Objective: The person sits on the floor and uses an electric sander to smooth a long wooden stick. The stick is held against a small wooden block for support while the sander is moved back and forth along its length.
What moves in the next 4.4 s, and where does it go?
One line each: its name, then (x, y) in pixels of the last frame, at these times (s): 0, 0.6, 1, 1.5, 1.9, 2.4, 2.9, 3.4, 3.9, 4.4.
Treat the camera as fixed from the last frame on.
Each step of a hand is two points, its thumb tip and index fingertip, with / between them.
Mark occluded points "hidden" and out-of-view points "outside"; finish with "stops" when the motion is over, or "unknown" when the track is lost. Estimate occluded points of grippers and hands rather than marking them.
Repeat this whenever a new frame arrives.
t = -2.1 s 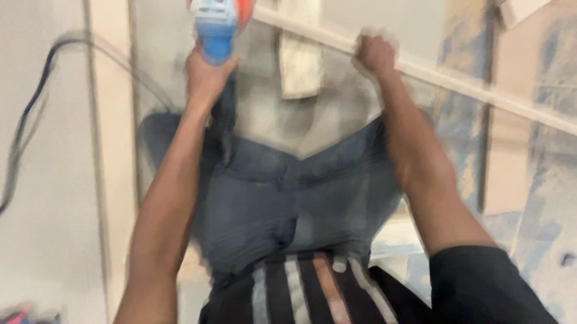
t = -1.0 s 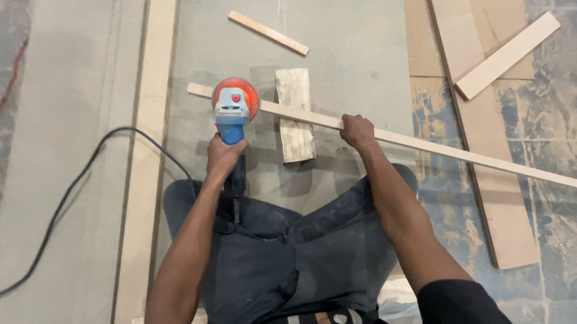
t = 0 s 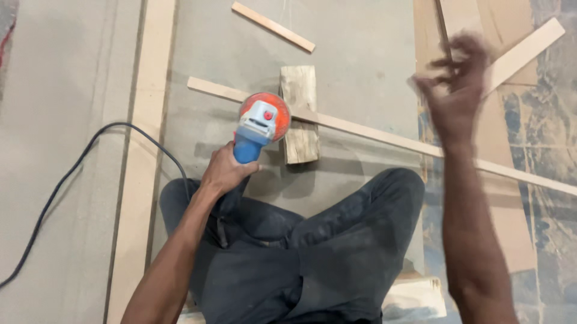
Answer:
blue and orange electric sander: (252, 140) (248, 126) (245, 116) (246, 125) (243, 121) (242, 120) (243, 121) (245, 120) (240, 100) (237, 98)
long thin wooden stick: (404, 142) (391, 133) (385, 126) (381, 131) (377, 128) (371, 125) (370, 126) (368, 127) (374, 111) (371, 107)
left hand: (255, 163)/(241, 150) (260, 148)/(240, 139) (260, 145)/(241, 132) (257, 145)/(238, 135) (256, 142)/(237, 131) (254, 140)/(237, 132) (254, 139)/(237, 132) (254, 138)/(238, 130) (252, 114)/(231, 102) (250, 121)/(232, 113)
right hand: (410, 80)/(451, 45) (332, 135)/(332, 116) (333, 129)/(332, 111) (329, 128)/(333, 114) (327, 124)/(330, 114) (324, 125)/(326, 114) (325, 125)/(327, 115) (326, 127)/(328, 118) (323, 101)/(326, 87) (322, 106)/(325, 96)

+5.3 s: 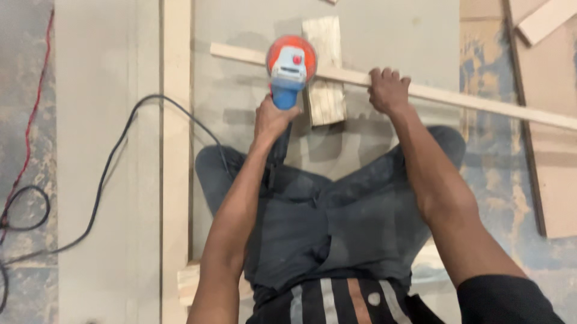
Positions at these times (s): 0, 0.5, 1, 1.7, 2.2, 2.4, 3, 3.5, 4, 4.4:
blue and orange electric sander: (287, 88) (287, 88) (286, 90) (269, 93) (254, 90) (248, 89) (227, 85) (235, 99) (237, 99) (261, 98)
long thin wooden stick: (431, 94) (432, 88) (430, 93) (404, 128) (404, 128) (404, 128) (404, 128) (444, 95) (429, 93) (425, 88)
left hand: (298, 108)/(279, 97) (300, 109)/(280, 101) (302, 111)/(279, 104) (275, 122)/(253, 107) unknown
right hand: (371, 90)/(375, 74) (370, 88)/(374, 74) (369, 91)/(373, 77) (295, 87)/(303, 64) (330, 86)/(327, 71) (271, 88)/(269, 78) (216, 91)/(219, 64) (389, 99)/(404, 85) (369, 94)/(380, 86) (379, 91)/(381, 87)

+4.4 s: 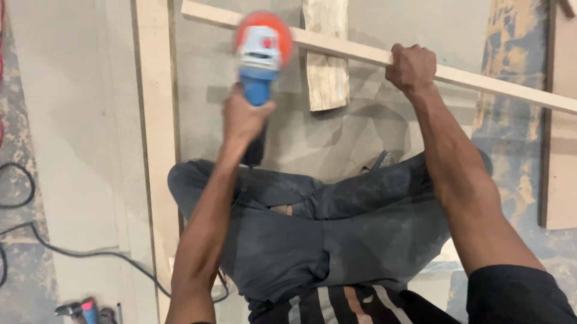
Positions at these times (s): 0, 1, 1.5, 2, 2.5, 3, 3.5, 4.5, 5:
blue and orange electric sander: (258, 77) (244, 69) (201, 60) (232, 66) (214, 62) (150, 57) (263, 76) (301, 92) (160, 53)
long thin wooden stick: (451, 75) (452, 74) (448, 83) (452, 81) (446, 85) (473, 89) (457, 84) (459, 93) (467, 94)
left hand: (273, 104)/(254, 85) (258, 97)/(240, 82) (223, 80)/(210, 71) (249, 92)/(233, 82) (232, 86)/(216, 74) (176, 76)/(168, 74) (277, 103)/(260, 89) (303, 117)/(283, 95) (190, 75)/(181, 73)
right hand: (397, 67)/(400, 62) (396, 65)/(399, 62) (397, 68)/(398, 66) (398, 70)/(398, 67) (394, 71)/(395, 69) (423, 74)/(426, 70) (412, 72)/(413, 71) (413, 83)/(414, 79) (415, 84)/(412, 82)

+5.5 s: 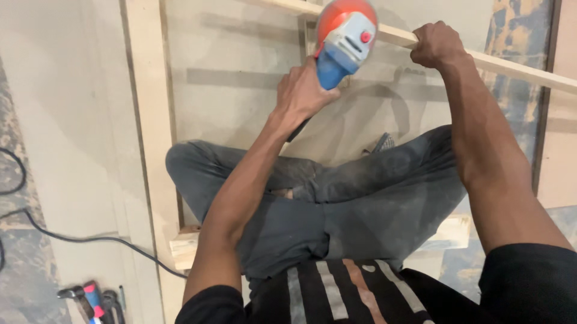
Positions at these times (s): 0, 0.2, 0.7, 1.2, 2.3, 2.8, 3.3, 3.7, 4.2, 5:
blue and orange electric sander: (336, 62) (277, 42) (115, 13) (352, 48) (344, 62) (181, 19) (164, 16) (336, 66) (115, 20) (335, 74)
long thin wooden stick: (478, 59) (481, 62) (476, 62) (469, 63) (484, 67) (487, 69) (489, 73) (484, 75) (493, 75) (493, 77)
left hand: (329, 94)/(311, 68) (284, 71)/(262, 47) (164, 41)/(152, 37) (350, 78)/(328, 50) (342, 88)/(320, 62) (207, 42)/(185, 29) (195, 48)/(178, 39) (335, 92)/(313, 67) (153, 37)/(138, 35) (327, 104)/(307, 79)
right hand: (420, 55)/(416, 50) (419, 55)/(414, 50) (417, 56)/(412, 51) (415, 58)/(408, 53) (417, 59)/(413, 53) (418, 62)/(415, 53) (415, 63)/(415, 56) (412, 67)/(411, 59) stops

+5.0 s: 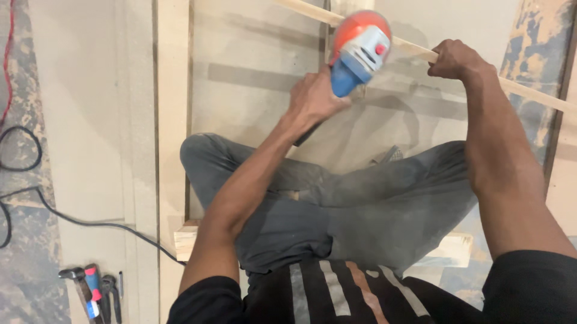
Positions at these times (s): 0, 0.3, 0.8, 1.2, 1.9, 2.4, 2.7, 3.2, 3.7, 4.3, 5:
blue and orange electric sander: (351, 72) (202, 29) (281, 49) (286, 52) (303, 58) (224, 35) (161, 14) (350, 70) (128, 7) (352, 71) (281, 56)
long thin wooden stick: (509, 86) (508, 90) (498, 78) (487, 79) (487, 77) (485, 80) (487, 82) (481, 78) (478, 82) (485, 78) (489, 77)
left hand: (340, 100)/(323, 75) (228, 50)/(217, 45) (295, 78)/(276, 61) (297, 78)/(275, 57) (311, 81)/(291, 64) (245, 58)/(231, 50) (190, 36)/(182, 38) (343, 96)/(325, 75) (165, 25)/(158, 28) (345, 101)/(326, 78) (292, 85)/(271, 65)

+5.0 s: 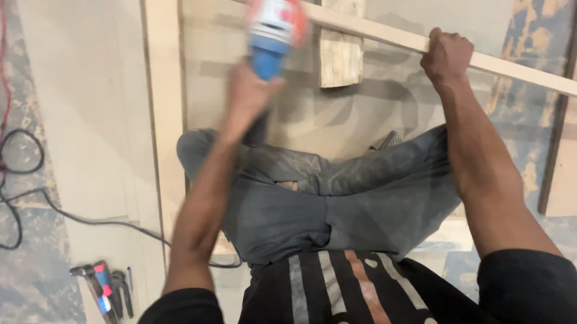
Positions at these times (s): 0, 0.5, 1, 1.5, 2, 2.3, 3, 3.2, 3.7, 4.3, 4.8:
blue and orange electric sander: (269, 50) (177, 28) (333, 72) (230, 52) (140, 34) (262, 65) (186, 45) (321, 81) (103, 32) (190, 52) (135, 37)
long thin wooden stick: (484, 62) (482, 69) (488, 70) (496, 72) (505, 74) (514, 75) (523, 78) (522, 76) (487, 70) (520, 84) (494, 77)
left hand: (281, 80)/(260, 60) (209, 54)/(200, 51) (326, 101)/(305, 74) (245, 79)/(228, 67) (178, 52)/(166, 50) (276, 90)/(254, 72) (214, 73)/(197, 64) (317, 109)/(301, 86) (142, 53)/(139, 56) (214, 74)/(198, 65) (173, 59)/(165, 58)
right hand: (433, 53)/(434, 52) (425, 60)/(428, 54) (431, 57)/(430, 55) (433, 60)/(431, 56) (432, 63)/(430, 57) (436, 65)/(434, 57) (430, 68)/(435, 60) (432, 66)/(436, 57) (432, 59)/(432, 52) (432, 70)/(432, 60) (426, 64)/(429, 56)

